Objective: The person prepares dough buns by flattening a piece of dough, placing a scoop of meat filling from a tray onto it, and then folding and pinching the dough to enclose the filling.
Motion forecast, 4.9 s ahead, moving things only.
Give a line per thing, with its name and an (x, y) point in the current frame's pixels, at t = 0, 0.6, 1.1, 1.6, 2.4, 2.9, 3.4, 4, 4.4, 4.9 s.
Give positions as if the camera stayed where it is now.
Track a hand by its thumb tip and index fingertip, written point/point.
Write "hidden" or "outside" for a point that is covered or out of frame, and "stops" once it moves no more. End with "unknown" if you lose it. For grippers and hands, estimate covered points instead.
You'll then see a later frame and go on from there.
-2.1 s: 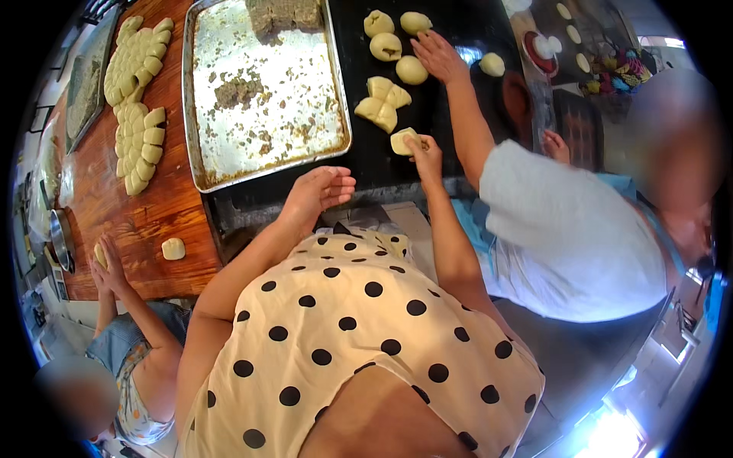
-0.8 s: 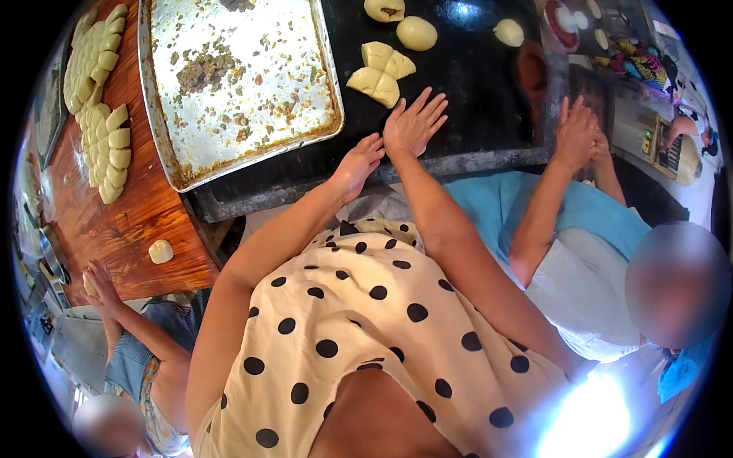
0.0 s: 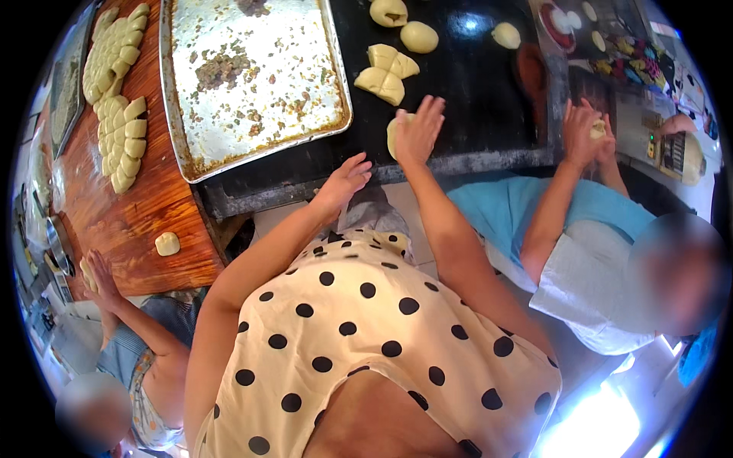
dough piece / bun: (403, 137) (411, 131) (346, 156) (266, 145) (253, 145) (245, 134) (231, 135) (257, 127) (253, 123) (252, 142)
chunk of meat filling: outside outside outside outside (257, 20) (250, 29) (216, 139) (235, 135) (233, 133) (232, 155)
left hand: (368, 177)/(364, 157) (343, 166)/(352, 164) (303, 117)/(353, 123) (233, 139)/(258, 122) (231, 139)/(248, 126) (222, 131)/(240, 115) (219, 115)/(232, 100) (226, 115)/(238, 98) (213, 114)/(229, 95) (208, 120)/(239, 105)
right hand: (400, 110)/(429, 95) (424, 122)/(434, 120) (360, 154)/(367, 147) (288, 5)/outside (275, 34)/(272, 10) (255, 44)/(259, 17) (246, 139)/(219, 107) (261, 81)/(252, 83) (260, 82)/(248, 79) (242, 95)/(223, 106)

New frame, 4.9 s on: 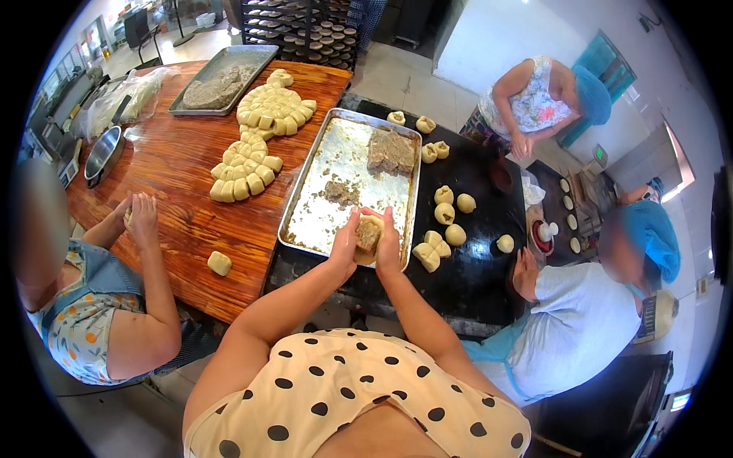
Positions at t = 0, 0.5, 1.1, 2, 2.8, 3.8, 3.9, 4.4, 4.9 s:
dough piece / bun: (368, 239) (369, 231) (345, 224) (360, 199) (347, 224) (348, 231) (349, 233) (358, 208) (365, 228)
chunk of meat filling: (368, 234) (374, 224) (349, 227) (368, 199) hidden hidden hidden hidden (374, 225)
left hand: (355, 211)/(370, 217) (353, 190)/(379, 212) (339, 201)/(351, 203) (352, 162)/(374, 180) (346, 190)/(356, 206) (347, 198)/(356, 214) (354, 201)/(358, 217) (363, 193)/(368, 189) (355, 199)/(369, 202)
right hand: (387, 211)/(363, 211) (389, 202)/(377, 202) (350, 207)/(350, 196) (385, 176)/(371, 174) (359, 203)/(351, 211) (360, 205)/(352, 202) (363, 208)/(355, 206) (379, 195)/(370, 187) (397, 203)/(368, 202)

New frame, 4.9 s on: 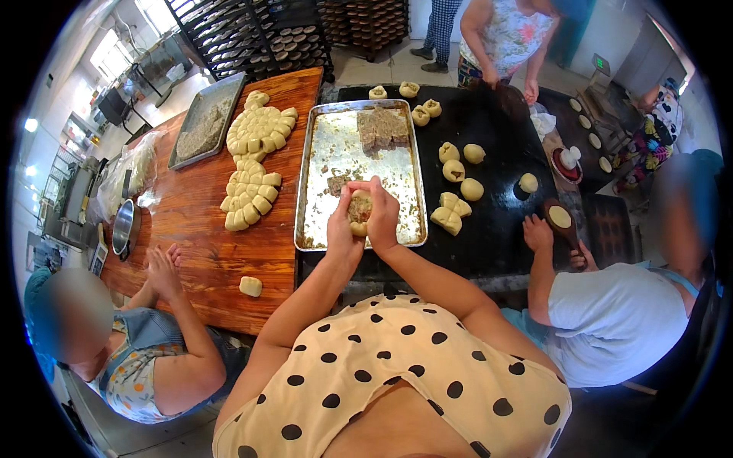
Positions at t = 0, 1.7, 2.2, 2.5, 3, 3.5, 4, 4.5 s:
dough piece / bun: (360, 214) (373, 205) (374, 204) (375, 204) (383, 203) (389, 202) (379, 218) (386, 209)
chunk of meat filling: (360, 210) (373, 205) (377, 205) (375, 204) (386, 206) hidden hidden hidden
left hand: (341, 189)/(359, 186) (372, 201)/(379, 188) (374, 197)/(380, 182) (378, 201)/(383, 186) (385, 190)/(386, 173) (390, 195)/(385, 182) (338, 191)/(353, 159) (326, 169)/(376, 157)
right hand: (378, 180)/(353, 188) (361, 232)/(371, 169) (358, 225)/(368, 169) (362, 230)/(371, 167) (362, 218)/(369, 181) (388, 181)/(391, 149) (385, 193)/(371, 190) (369, 201)/(376, 192)

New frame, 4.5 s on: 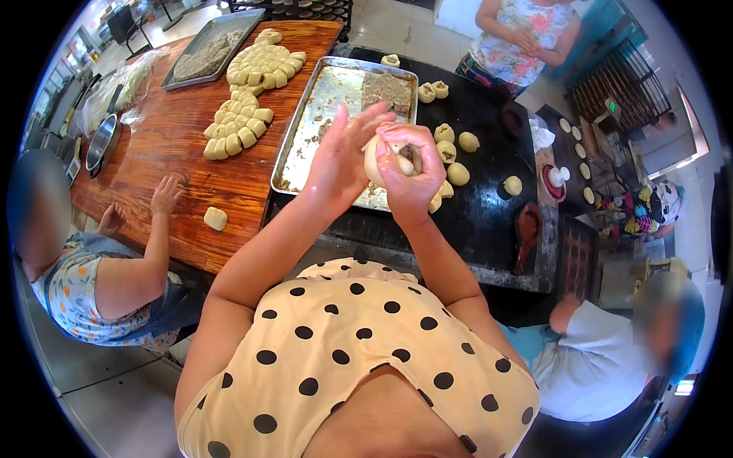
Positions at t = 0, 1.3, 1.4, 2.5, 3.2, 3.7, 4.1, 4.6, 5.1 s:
dough piece / bun: (387, 161) (364, 178) (362, 177) (384, 182) (380, 195) (400, 195) (400, 196) (406, 199) (410, 202)
left hand: (338, 106)/(388, 110) (359, 130)/(399, 141) (358, 128)/(398, 144) (358, 123)/(392, 143) (375, 145)/(406, 163) (386, 160)/(409, 169) (400, 164)/(414, 173) (406, 171)/(418, 177) (410, 171)/(421, 178)
right hand: (374, 149)/(384, 141) (364, 164)/(363, 139) (358, 165)/(362, 135) (367, 168)/(371, 142) (360, 185)/(368, 163) (416, 176)/(407, 178) (385, 192)/(407, 161) (415, 175)/(417, 163) (427, 173)/(421, 171)

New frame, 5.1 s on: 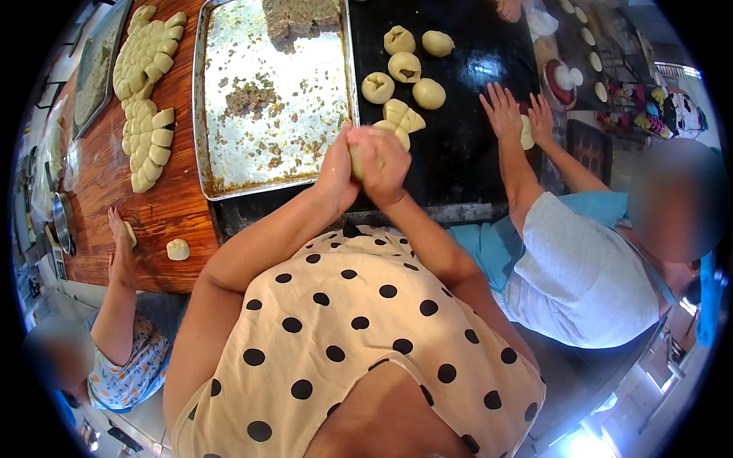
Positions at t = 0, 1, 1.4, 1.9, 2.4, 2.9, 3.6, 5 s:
dough piece / bun: (364, 159) (462, 76) stops
dough piece / bun: (402, 139) (389, 147) (413, 183) (406, 183) (411, 187) (412, 185) (377, 200) (274, 195)
left hand: (350, 127)/(369, 129) (325, 190)/(340, 193) (324, 205)/(336, 208) (314, 208)/(326, 209) (302, 211)/(316, 213) (310, 227)/(323, 229) (327, 189)/(341, 186) (274, 193)/(283, 193)
right hand: (370, 137)/(361, 136) (384, 145)/(398, 146) (425, 175)/(430, 167) (415, 158)/(433, 145) (421, 141)/(448, 134) (405, 146)/(432, 134) (388, 202)/(394, 194) outside

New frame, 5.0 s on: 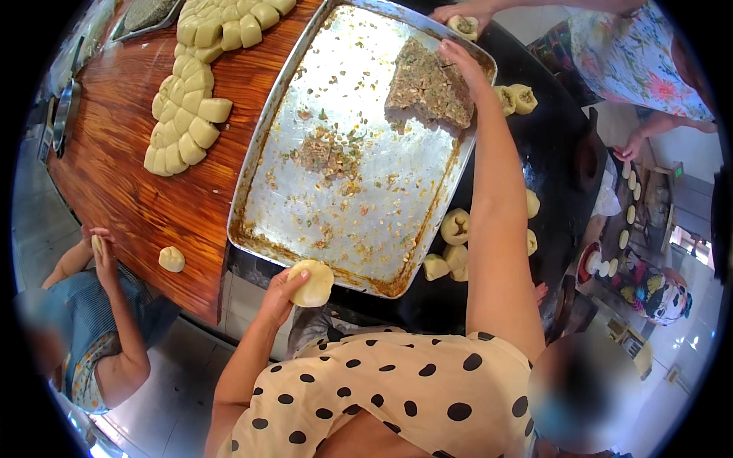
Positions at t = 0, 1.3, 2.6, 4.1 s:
dough piece / bun: (309, 283) (313, 285) (290, 307) (372, 260)
chunk of meat filling: hidden hidden (354, 237) (377, 264)
pile of meat filling blocks: (429, 87) (397, 107) (382, 98) (382, 98)
left hand: (305, 273)/(312, 269) (308, 272)/(316, 265) (285, 299)/(298, 290) (377, 260)/(385, 239)
right hand: (439, 49)/(444, 43) (422, 82)/(422, 91) (358, 253)/(378, 227) (412, 260)/(401, 232)

